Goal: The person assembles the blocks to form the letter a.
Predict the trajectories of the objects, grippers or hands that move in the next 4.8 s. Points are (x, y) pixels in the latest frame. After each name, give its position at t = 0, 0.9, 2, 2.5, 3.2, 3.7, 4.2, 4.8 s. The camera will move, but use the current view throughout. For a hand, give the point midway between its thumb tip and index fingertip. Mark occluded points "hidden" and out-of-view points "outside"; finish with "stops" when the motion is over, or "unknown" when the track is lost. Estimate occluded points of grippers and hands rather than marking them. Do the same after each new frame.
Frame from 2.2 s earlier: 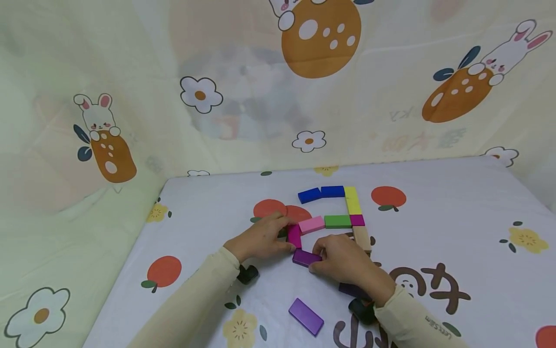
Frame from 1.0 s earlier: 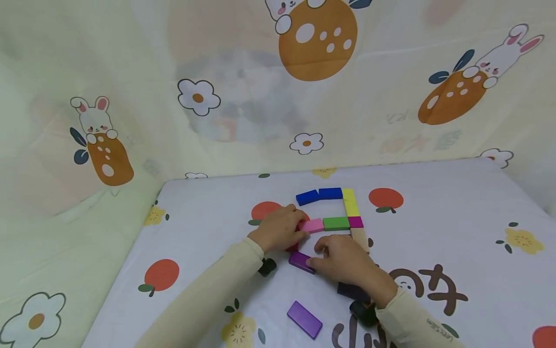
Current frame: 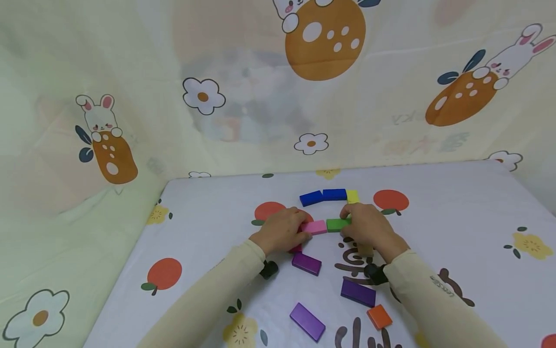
bright violet rectangular block: (308, 322) (308, 322) (308, 322) (307, 322) (312, 316) (334, 286) (339, 272) (341, 267)
magenta rectangular block: (296, 249) (296, 249) (296, 249) (296, 249) (297, 239) stops
left hand: (319, 228) (319, 228) (318, 227) (319, 227) (315, 229) (315, 229) (314, 236) (313, 259)
right hand: (348, 224) (368, 215) (354, 227) (322, 307) (330, 320) (347, 289) (353, 270) (357, 266)

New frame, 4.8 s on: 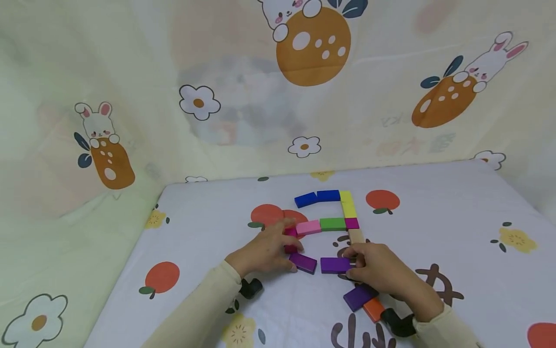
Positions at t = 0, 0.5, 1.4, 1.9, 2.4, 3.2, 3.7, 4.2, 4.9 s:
orange square block: (374, 309) (374, 309) (374, 309) (374, 309) (374, 309) (377, 310) (391, 296) (382, 272) (367, 263)
left hand: (308, 258) (309, 258) (311, 256) (312, 256) (312, 256) (315, 255) (311, 236) (312, 230) (313, 228)
right hand: (350, 263) (350, 264) (352, 262) (353, 262) (352, 261) (379, 305) (392, 294) (385, 270) (374, 260)

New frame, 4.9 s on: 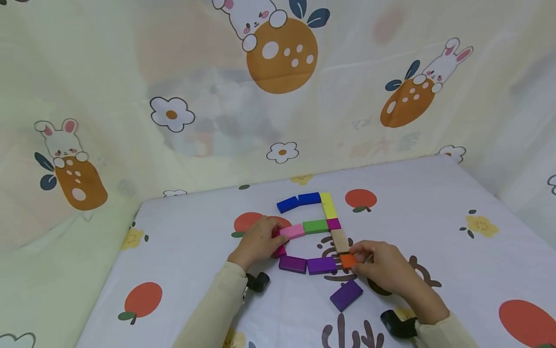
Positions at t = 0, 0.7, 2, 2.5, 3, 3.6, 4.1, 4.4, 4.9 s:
left hand: (296, 232) (296, 231) (324, 267) stops
right hand: (356, 258) (355, 259) (357, 259) (357, 260) (357, 260) (357, 261) (357, 261) (354, 270) (347, 296)

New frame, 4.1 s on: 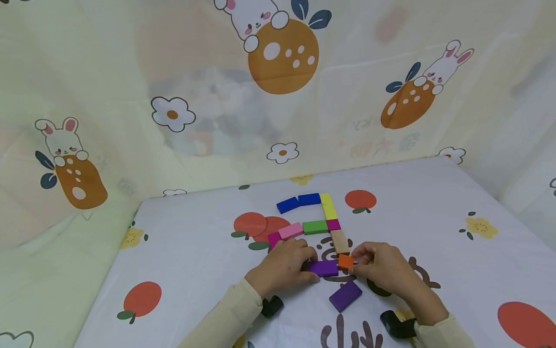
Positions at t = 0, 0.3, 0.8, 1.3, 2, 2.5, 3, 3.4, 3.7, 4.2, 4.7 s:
dark indigo rectangular block: (346, 296) (346, 296) (346, 295) (372, 269) (372, 260) stops
right hand: (357, 261) (353, 270) (346, 296) (370, 268) (372, 259) stops

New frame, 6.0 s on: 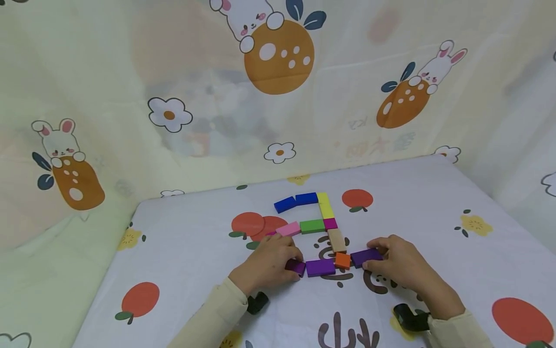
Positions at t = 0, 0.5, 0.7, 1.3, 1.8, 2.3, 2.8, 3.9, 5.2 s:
magenta rectangular block: (271, 235) (271, 235) (271, 235) (271, 235) (271, 235) (274, 239) (276, 242) (278, 246) (279, 242)
left hand: (309, 266) (309, 267) (309, 267) (311, 267) (311, 267) (308, 251) (290, 234) (293, 232) (316, 226)

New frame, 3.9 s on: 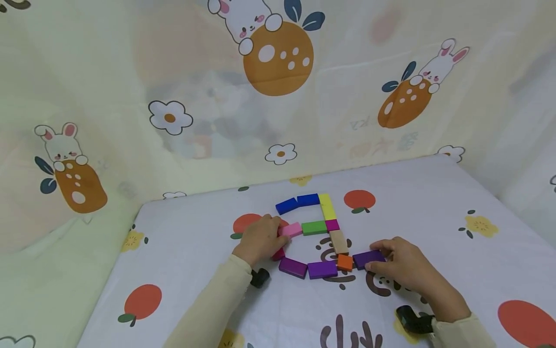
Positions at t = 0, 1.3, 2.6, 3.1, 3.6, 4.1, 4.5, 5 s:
left hand: (294, 233) (317, 227) (318, 227) (317, 226) (329, 262) (326, 268) (326, 268) (356, 264)
right hand: (373, 254) (374, 254) (362, 233) (340, 222) (342, 225) (343, 224) (362, 234) (373, 256)

